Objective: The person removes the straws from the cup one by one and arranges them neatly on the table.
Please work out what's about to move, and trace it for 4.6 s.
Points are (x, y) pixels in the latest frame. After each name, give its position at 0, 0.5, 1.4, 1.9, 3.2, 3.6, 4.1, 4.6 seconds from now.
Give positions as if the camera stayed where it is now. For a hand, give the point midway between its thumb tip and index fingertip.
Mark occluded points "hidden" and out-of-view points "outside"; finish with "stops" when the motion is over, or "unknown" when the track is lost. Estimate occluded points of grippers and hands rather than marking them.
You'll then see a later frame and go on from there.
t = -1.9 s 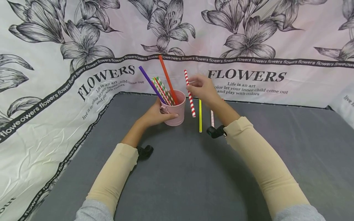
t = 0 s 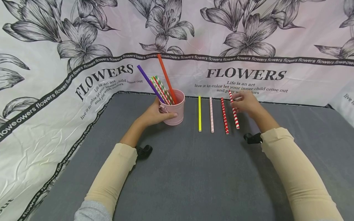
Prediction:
red and white striped straw: (234, 110) (238, 116) stops
right hand: (233, 102) (236, 109) (239, 110) (237, 110) (190, 95) (170, 99) (169, 96) (172, 92)

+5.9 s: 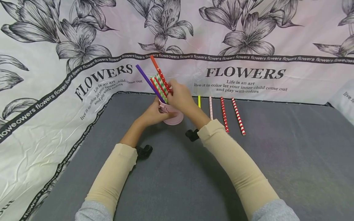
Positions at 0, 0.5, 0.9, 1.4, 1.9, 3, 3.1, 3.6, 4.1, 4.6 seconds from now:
red straw with small white motifs: (166, 85) (167, 83) (175, 72) (182, 74) (192, 85) (223, 102) (225, 104) (237, 109) (249, 115) (250, 116)
right hand: (171, 91) (169, 83) (176, 71) (183, 72) (192, 80) (222, 98) (224, 99) (235, 105) (247, 111) (250, 114)

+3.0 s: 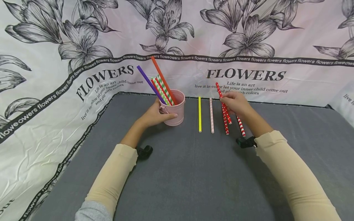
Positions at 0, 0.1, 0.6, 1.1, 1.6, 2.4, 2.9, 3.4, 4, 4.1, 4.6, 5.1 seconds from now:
red straw with small white motifs: (223, 103) (226, 105) (237, 110) (249, 116) stops
right hand: (222, 99) (224, 100) (236, 106) (247, 112) (250, 115) (251, 115) (249, 113) (225, 103) (176, 97) (172, 99) (169, 101) (168, 100)

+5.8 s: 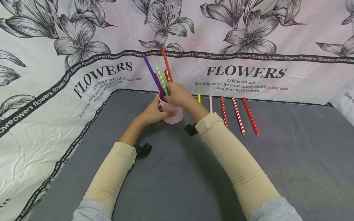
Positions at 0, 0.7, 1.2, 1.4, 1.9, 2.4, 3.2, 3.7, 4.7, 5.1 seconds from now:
light green and white striped straw: (164, 84) (166, 78) (170, 74) (173, 70) (178, 78) (188, 88) (213, 99) (227, 104) (256, 109) (260, 111)
right hand: (168, 95) (169, 87) (171, 77) (174, 71) (178, 74) (187, 81) (211, 92) (226, 96) (254, 101) (258, 105)

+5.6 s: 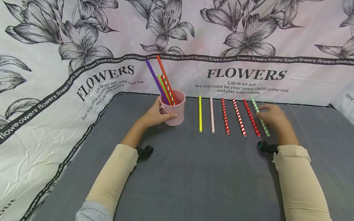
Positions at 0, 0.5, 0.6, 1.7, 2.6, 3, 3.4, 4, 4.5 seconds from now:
right hand: (260, 112) (260, 115) (261, 116) (262, 116) (253, 106) (218, 99) (186, 92) (176, 92) (173, 93)

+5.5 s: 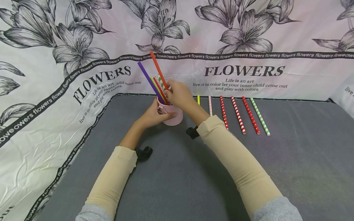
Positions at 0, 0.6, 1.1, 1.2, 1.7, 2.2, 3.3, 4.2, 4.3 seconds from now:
long orange straw: (163, 79) (163, 75) (164, 70) (165, 69) (173, 63) (192, 59) (213, 87) (241, 101) (244, 102)
right hand: (168, 91) (168, 88) (168, 84) (168, 83) (172, 76) (186, 68) (212, 81) (238, 93) (242, 95)

